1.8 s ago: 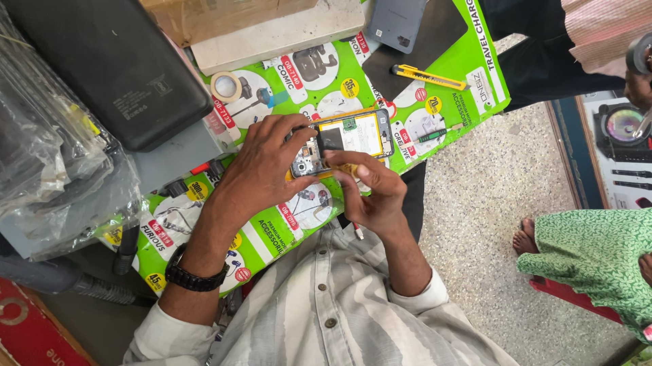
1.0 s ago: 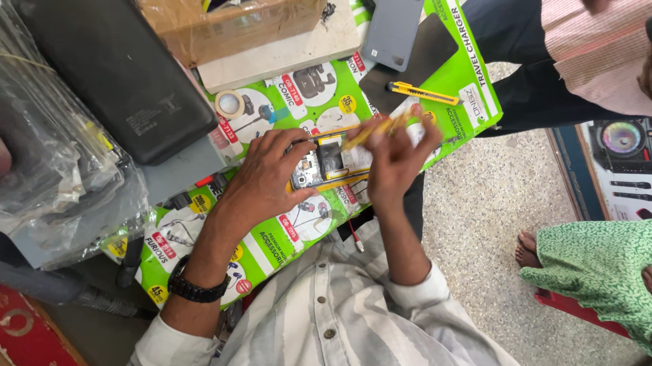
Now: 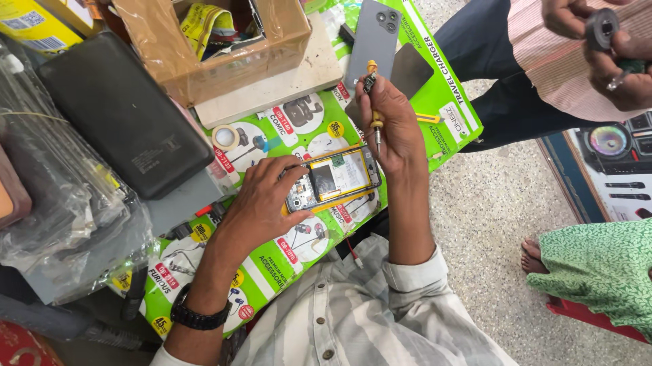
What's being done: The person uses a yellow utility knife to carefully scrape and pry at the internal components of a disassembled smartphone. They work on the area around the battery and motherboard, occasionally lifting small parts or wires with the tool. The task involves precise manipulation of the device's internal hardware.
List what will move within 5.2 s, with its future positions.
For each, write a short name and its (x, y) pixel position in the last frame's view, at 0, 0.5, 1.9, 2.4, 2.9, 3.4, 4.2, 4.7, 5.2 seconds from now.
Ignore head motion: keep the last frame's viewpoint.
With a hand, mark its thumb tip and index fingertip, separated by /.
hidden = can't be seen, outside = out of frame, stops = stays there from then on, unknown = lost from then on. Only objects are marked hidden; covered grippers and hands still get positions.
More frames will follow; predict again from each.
yellow precision screwdriver: (375, 110) (384, 34) (345, 47) (327, 22) (328, 25) (353, 79) (330, 22) (325, 28) (319, 38)
small magnet with cluster of screws: (369, 83) hidden (312, 58) (310, 57) (310, 57) (313, 53) hidden hidden hidden
left hand: (306, 217)/(304, 170) (305, 216)/(307, 167) (306, 218)/(303, 171) (306, 217)/(303, 170) (307, 219)/(302, 159) stops
right hand: (381, 82)/(367, 79) (341, 51)/(346, 43) (332, 73)/(322, 60) (315, 63)/(316, 49) (319, 60)/(319, 53) (344, 103)/(341, 94) (315, 54)/(317, 42) (317, 57)/(311, 46) (314, 64)/(309, 55)

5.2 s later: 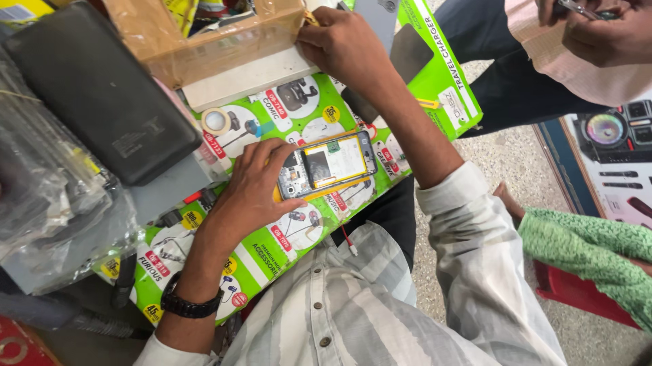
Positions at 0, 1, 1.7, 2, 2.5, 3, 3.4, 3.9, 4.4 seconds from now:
yellow precision screwdriver: (309, 18) (305, 22) (333, 24) (343, 51) (323, 141) (317, 179) (323, 153) (322, 152) (338, 129)
small magnet with cluster of screws: hidden (298, 50) (318, 33) (326, 40) (319, 126) (302, 157) (289, 147) (292, 148) (286, 146)
disassembled smartphone: (326, 165) (327, 170) (324, 170) (321, 172) (300, 174) stops
left hand: (301, 207)/(295, 145) (303, 209)/(295, 146) (300, 209)/(292, 148) (302, 209)/(292, 148) (297, 169)/(292, 143) (299, 172)/(288, 152) (287, 158)/(277, 146) (287, 161)/(281, 148) (288, 159)/(284, 153)
right hand: (303, 47)/(298, 37) (309, 52)/(303, 44) (323, 36)/(325, 35) (333, 41)/(332, 39) (329, 122)/(320, 119) (314, 151)/(304, 149) (304, 157)/(302, 145) (303, 152)/(301, 147) (317, 131)/(314, 121)

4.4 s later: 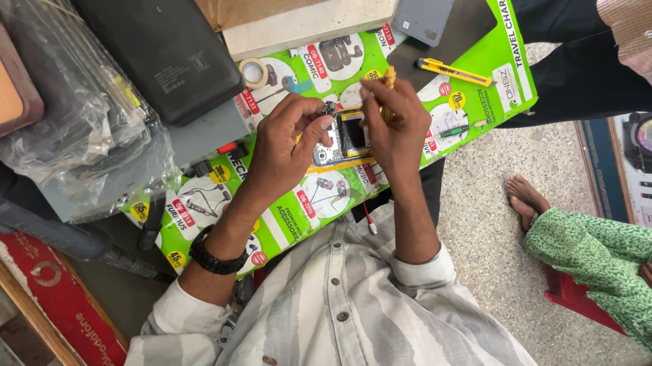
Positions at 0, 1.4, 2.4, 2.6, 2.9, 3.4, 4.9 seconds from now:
yellow precision screwdriver: (386, 97) (349, 136) (368, 112) (350, 99) (299, 121) (306, 106) hidden
small magnet with cluster of screws: (328, 107) (328, 110) (334, 120) (311, 86) (252, 121) hidden (260, 127)
left hand: (329, 121)/(326, 114) (326, 121)/(323, 116) (335, 135)/(330, 118) (347, 173)/(336, 165) (337, 221)/(327, 206) (328, 254)/(326, 228) (337, 144)/(335, 139)
right hand: (363, 96)/(361, 83) (346, 114)/(333, 120) (348, 119)/(343, 108) (322, 89)/(324, 76) (263, 122)/(262, 107) (287, 102)/(274, 100) outside/(579, 3)

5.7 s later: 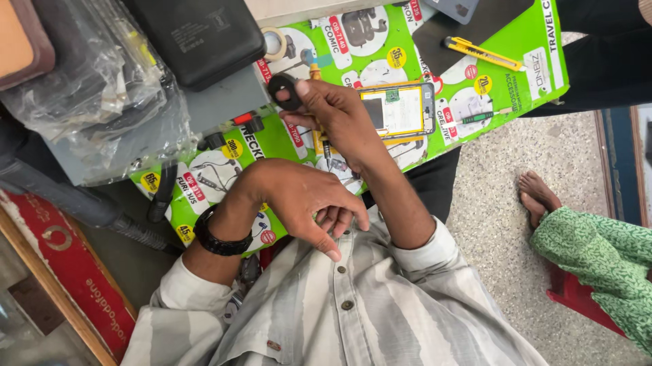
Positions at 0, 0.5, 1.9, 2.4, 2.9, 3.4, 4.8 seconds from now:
yellow precision screwdriver: (318, 132) (319, 116) (314, 41) (290, 35) (294, 49) (283, 51) (297, 44)
black ring magnet: (284, 91) (272, 102) stops
left hand: (333, 260)/(357, 231) (327, 262)/(358, 230) (333, 263)/(353, 227) (339, 253)/(356, 214) (338, 251)/(358, 206) (340, 248)/(366, 201) (351, 230)/(359, 183)
right hand: (308, 84)/(285, 93) (282, 125)/(284, 104) (297, 77)/(281, 58) (285, 85)/(278, 78) (283, 100)/(274, 84) (282, 92)/(272, 85) (303, 84)/(294, 80)

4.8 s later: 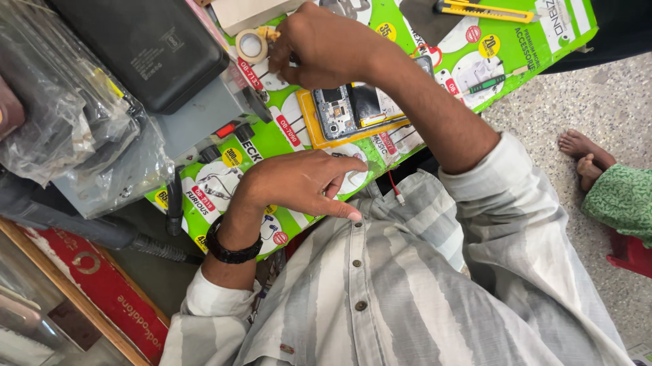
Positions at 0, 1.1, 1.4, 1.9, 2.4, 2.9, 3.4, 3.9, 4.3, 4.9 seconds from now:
yellow precision screwdriver: (270, 34) (273, 62) (267, 52) (393, 9) outside (535, 11) (514, 70) outside (389, 19) (426, 46)
black ring magnet: (257, 104) (257, 104) (257, 104) outside hidden hidden hidden hidden hidden hidden
disassembled smartphone: (369, 104) (369, 104) (369, 104) (369, 104) (369, 104) (355, 105) (362, 108) (364, 114) (361, 116) (356, 117)
left hand: (356, 222)/(363, 170) (361, 203)/(361, 164) (359, 202)/(361, 164) (361, 201)/(362, 163) (351, 159)/(355, 130) (344, 149)/(311, 61) (333, 158)/(321, 76) (337, 162)/(329, 98) stops
right hand: (285, 75)/(276, 73) (276, 95)/(275, 97) (278, 132)/(251, 79) (396, 10)/(398, 4) outside outside (503, 60)/(614, 51) (431, 2)/outside (363, 35)/outside (407, 53)/(479, 5)

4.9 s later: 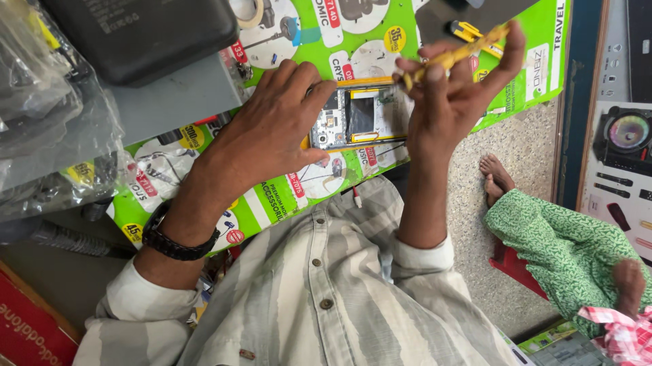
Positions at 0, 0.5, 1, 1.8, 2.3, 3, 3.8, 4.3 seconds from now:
yellow precision screwdriver: (448, 59) (417, 74) (382, 47) (372, 49) (370, 51) (345, 96) (339, 108) (331, 109)
left hand: (321, 158)/(333, 85) (317, 158)/(335, 78) (316, 154)/(322, 42) (318, 152)/(321, 43) (319, 152)/(322, 42) (312, 116)/(320, 86) (308, 101)/(306, 85) (302, 101)/(299, 85)
right hand: (431, 61)/(509, 35) (395, 78)/(471, 44) (357, 52)/(434, 6) (349, 57)/(425, 4) (347, 58)/(421, 9) (349, 102)/(374, 86) (344, 111)/(364, 102) (340, 109)/(352, 105)

